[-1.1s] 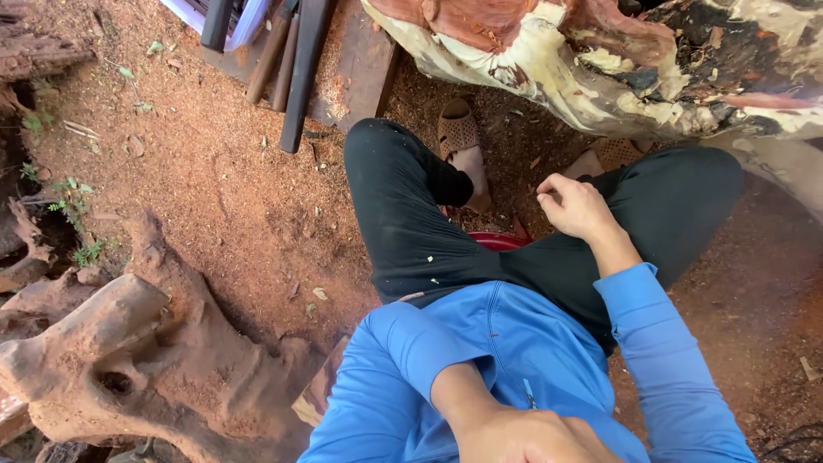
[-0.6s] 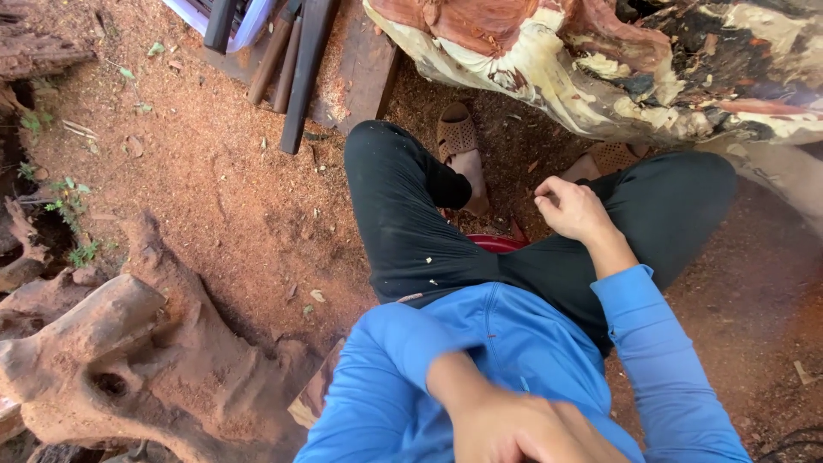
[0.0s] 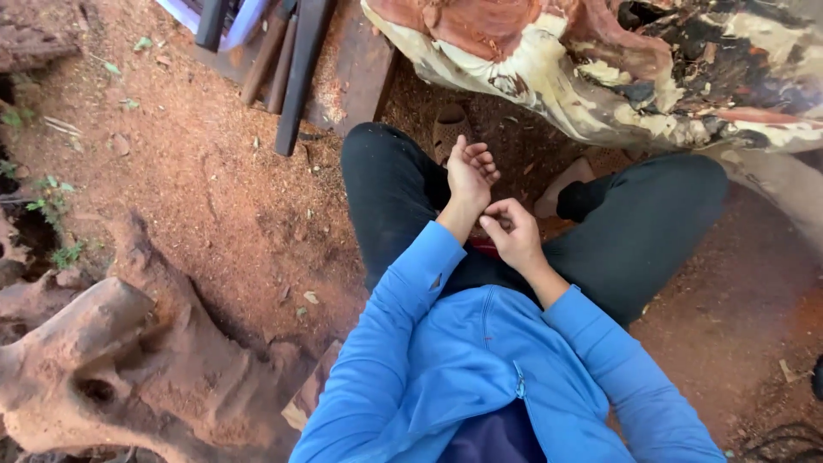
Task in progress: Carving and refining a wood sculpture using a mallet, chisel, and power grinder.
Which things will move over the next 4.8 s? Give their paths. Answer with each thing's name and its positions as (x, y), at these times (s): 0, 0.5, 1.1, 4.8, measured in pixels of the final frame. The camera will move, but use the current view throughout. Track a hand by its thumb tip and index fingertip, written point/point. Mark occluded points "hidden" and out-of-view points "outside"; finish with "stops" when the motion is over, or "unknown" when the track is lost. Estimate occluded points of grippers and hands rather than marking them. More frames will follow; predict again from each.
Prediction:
left hand: (459, 135)/(480, 147) (483, 145)/(501, 157) (487, 143)/(502, 156) (661, 435)/(694, 433)
right hand: (481, 219)/(487, 211) (488, 216)/(494, 216) (482, 233)/(495, 223) (523, 219)/(521, 213)

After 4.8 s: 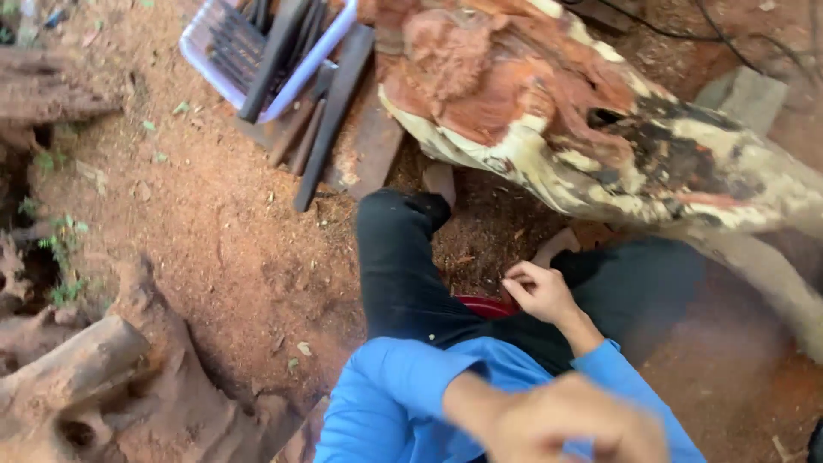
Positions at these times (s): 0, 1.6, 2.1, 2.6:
gray and black power grinder: hidden outside (642, 187) (568, 350)
right hand: (511, 285)/(510, 280) outside (661, 262)/(696, 223) (641, 366)/(627, 349)

